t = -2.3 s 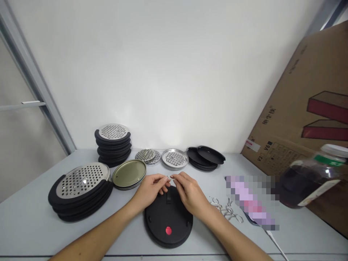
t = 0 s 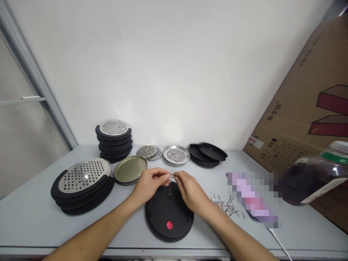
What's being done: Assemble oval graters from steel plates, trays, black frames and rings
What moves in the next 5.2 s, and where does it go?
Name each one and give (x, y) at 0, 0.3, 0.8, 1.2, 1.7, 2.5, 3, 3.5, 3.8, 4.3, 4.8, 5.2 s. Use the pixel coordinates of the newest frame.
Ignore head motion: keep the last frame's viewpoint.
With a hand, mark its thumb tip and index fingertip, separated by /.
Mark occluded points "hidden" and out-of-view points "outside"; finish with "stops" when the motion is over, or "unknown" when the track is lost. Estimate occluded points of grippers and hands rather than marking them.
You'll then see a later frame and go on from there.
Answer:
left hand: (172, 176)/(172, 176) (170, 174)/(169, 176) (167, 180)/(171, 180) (167, 181)/(171, 182) (167, 181)/(170, 183) (166, 172)/(169, 174) (172, 180)/(175, 179) (170, 181)/(173, 178) (168, 177)/(172, 177) (168, 177)/(171, 176) (165, 180)/(170, 180) (165, 181)/(170, 181)
right hand: (176, 178)/(171, 179) (175, 179)/(169, 178) (173, 180)/(171, 189) (173, 181)/(167, 186) (174, 182)/(169, 191) (174, 176)/(174, 188) (177, 172)/(171, 169) (173, 178)/(166, 177) (172, 180)/(169, 178) (173, 180)/(170, 177) (177, 181)/(171, 182) (177, 183)/(171, 183)

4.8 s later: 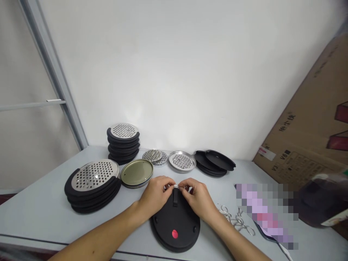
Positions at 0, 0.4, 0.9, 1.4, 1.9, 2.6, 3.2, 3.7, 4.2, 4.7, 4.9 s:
left hand: (172, 186)/(177, 186) (171, 187)/(177, 187) (170, 188)/(177, 188) (170, 189)/(176, 190) (171, 189)/(175, 192) (174, 188)/(178, 193) (172, 188)/(178, 188) (173, 188)/(180, 188) (172, 187)/(179, 187) (176, 186)/(179, 185) (179, 188)/(181, 190)
right hand: (183, 188)/(178, 188) (184, 190)/(177, 189) (184, 191)/(178, 193) (183, 191)/(179, 194) (183, 192)/(178, 195) (184, 192)/(182, 197) (185, 192)/(181, 194) (186, 191)/(182, 193) (185, 189)/(181, 189) (182, 181)/(181, 179) (179, 184)/(179, 183)

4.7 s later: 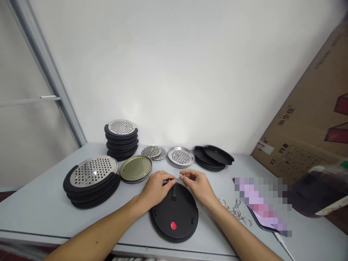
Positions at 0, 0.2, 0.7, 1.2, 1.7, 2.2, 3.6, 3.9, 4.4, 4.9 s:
black-framed oval grater: (174, 212) (174, 212) (174, 212) (177, 212) (154, 200) (174, 209) (173, 214) (173, 214) (175, 214) (177, 200)
small metal hanging ring: (178, 178) (176, 179) (175, 174) (174, 172) (171, 171) (170, 170) (171, 175) (172, 176) (172, 175) hidden
left hand: (175, 181)/(178, 179) (178, 182)/(180, 185) (176, 176)/(176, 184) (172, 166)/(176, 174) unknown
right hand: (180, 176)/(180, 174) (177, 178)/(177, 177) (180, 172)/(179, 171) (179, 176)/(177, 179) (168, 192)/(165, 188) (178, 180)/(176, 190) (174, 186)/(173, 174) (175, 186)/(173, 173) (176, 187)/(170, 171) (183, 177)/(180, 159)

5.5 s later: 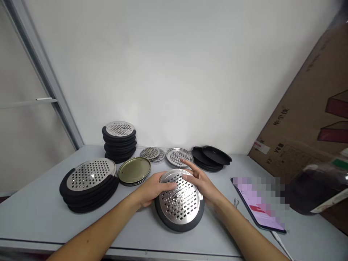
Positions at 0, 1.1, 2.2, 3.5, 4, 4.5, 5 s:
black-framed oval grater: (179, 200) (180, 197) (178, 195) (87, 170) (84, 171) stops
left hand: (178, 185)/(182, 175) (178, 188)/(179, 177) (167, 186)/(167, 174) (71, 162)/(74, 160) (67, 157)/(57, 151) (153, 172)/(150, 168) (146, 172)/(151, 169)
right hand: (184, 174)/(181, 159) (185, 172)/(183, 158) (186, 169)/(177, 167) (181, 174)/(175, 174) stops

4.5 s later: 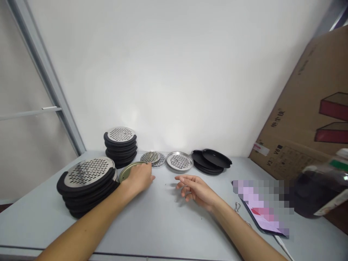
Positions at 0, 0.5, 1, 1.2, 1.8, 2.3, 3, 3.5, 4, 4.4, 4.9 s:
gold metal tray: (132, 173) (133, 175) (133, 172) (137, 168) (178, 197) (177, 206) (176, 209) stops
left hand: (153, 177)/(150, 173) (147, 177)/(151, 174) (144, 176)/(148, 172) (145, 170)/(151, 166) (177, 221)/(186, 221) (176, 238)/(185, 231) (179, 211)/(181, 204) (178, 204)/(180, 200) (162, 176)/(166, 174) (164, 185)/(166, 184) (165, 187)/(167, 187)
right hand: (180, 178)/(176, 180) (179, 178)/(176, 180) (180, 178)/(176, 179) (178, 183)/(177, 185) (186, 173)/(182, 176) (183, 184)/(181, 189) (184, 188)/(179, 188) (185, 188)/(179, 189) (187, 183)/(182, 182) stops

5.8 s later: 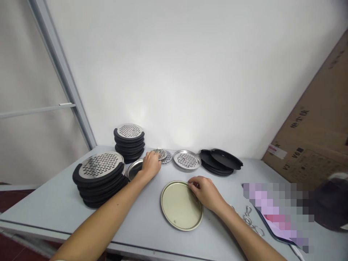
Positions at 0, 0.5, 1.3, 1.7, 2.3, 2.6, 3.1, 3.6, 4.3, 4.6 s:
gold metal tray: (182, 206) (182, 205) (182, 206) (181, 207) (181, 207) (181, 206) (174, 204) (176, 205) stops
small perforated steel plate: (158, 154) (158, 154) (164, 153) (180, 176) (185, 177) (190, 175) (186, 192) (179, 194) (176, 201) (176, 200)
left hand: (160, 161)/(160, 157) (156, 160)/(156, 157) (165, 161)/(164, 158) (176, 190)/(176, 187) (173, 188)/(170, 181) (161, 193)/(164, 190) (163, 181)/(167, 179) (165, 179)/(169, 178) (164, 184)/(168, 183) (164, 184)/(168, 183)
right hand: (191, 183)/(187, 184) (192, 184)/(187, 186) (191, 183)/(187, 185) (195, 175)/(193, 181) (197, 171)/(196, 173) (201, 169)/(199, 171) (193, 175)/(192, 180) (184, 195)/(181, 182) (182, 205)/(176, 188) (183, 204)/(176, 187)

